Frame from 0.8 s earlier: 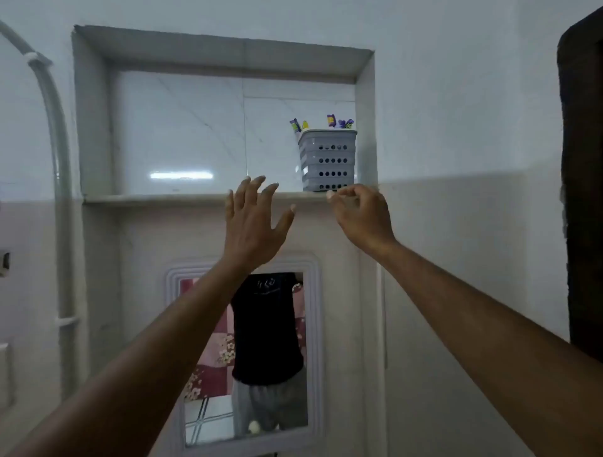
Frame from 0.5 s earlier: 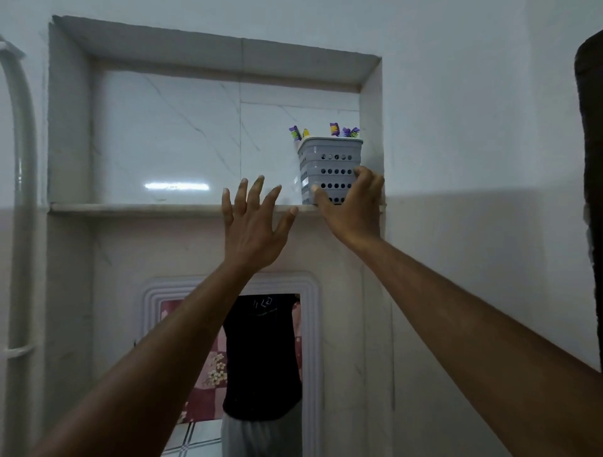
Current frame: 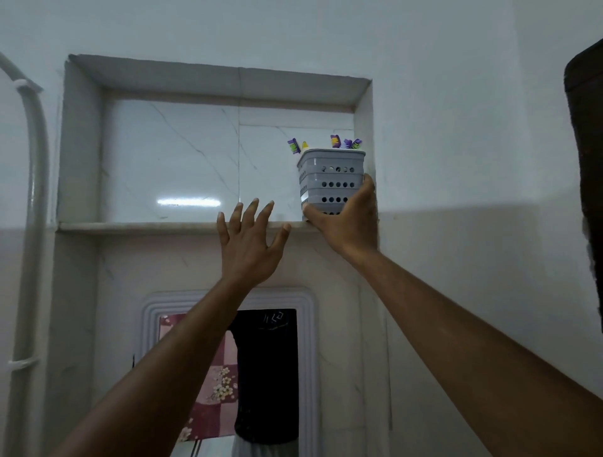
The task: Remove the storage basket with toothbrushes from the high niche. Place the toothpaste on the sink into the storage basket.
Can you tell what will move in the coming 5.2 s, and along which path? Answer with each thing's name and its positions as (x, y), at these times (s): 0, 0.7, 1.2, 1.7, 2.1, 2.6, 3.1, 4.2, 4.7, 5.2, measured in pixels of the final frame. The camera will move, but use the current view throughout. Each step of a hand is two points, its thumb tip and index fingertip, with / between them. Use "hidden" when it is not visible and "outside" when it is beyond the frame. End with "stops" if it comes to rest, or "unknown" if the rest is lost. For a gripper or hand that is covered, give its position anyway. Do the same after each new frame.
gray perforated toothbrush basket: (332, 183) (358, 387) outside outside outside outside outside outside outside outside
left hand: (286, 224)/(270, 200) (272, 397)/(263, 375) outside outside outside outside outside outside outside outside
right hand: (303, 206)/(362, 175) (322, 404)/(390, 345) outside outside outside outside outside outside outside outside

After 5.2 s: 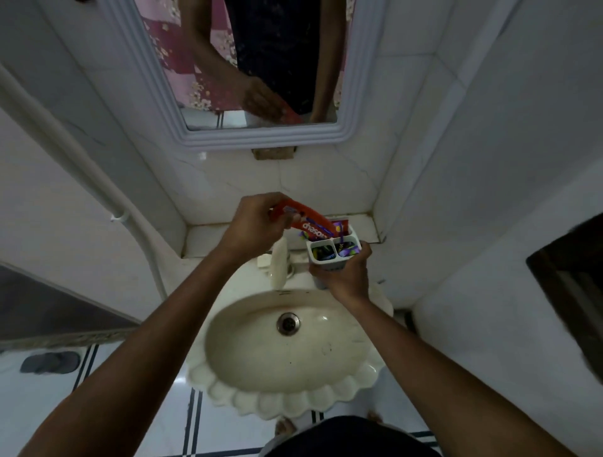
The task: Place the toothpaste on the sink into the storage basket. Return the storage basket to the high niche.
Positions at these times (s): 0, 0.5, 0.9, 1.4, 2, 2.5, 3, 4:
gray perforated toothbrush basket: (334, 253) (336, 247) (336, 247) (347, 243) (480, 42) hidden hidden hidden
purple and red toothpaste tube with white cap: (339, 227) (340, 229) (339, 228) (352, 211) hidden hidden hidden hidden
orange-red toothpaste tube: (305, 221) (330, 246) (327, 247) (336, 226) outside hidden hidden hidden
left hand: (293, 214)/(292, 209) (326, 228)/(324, 227) (315, 229)/(317, 230) (307, 219)/(293, 204) outside unknown
right hand: (306, 266)/(352, 243) (309, 266)/(354, 245) (308, 267)/(353, 243) (322, 252)/(368, 225) outside unknown

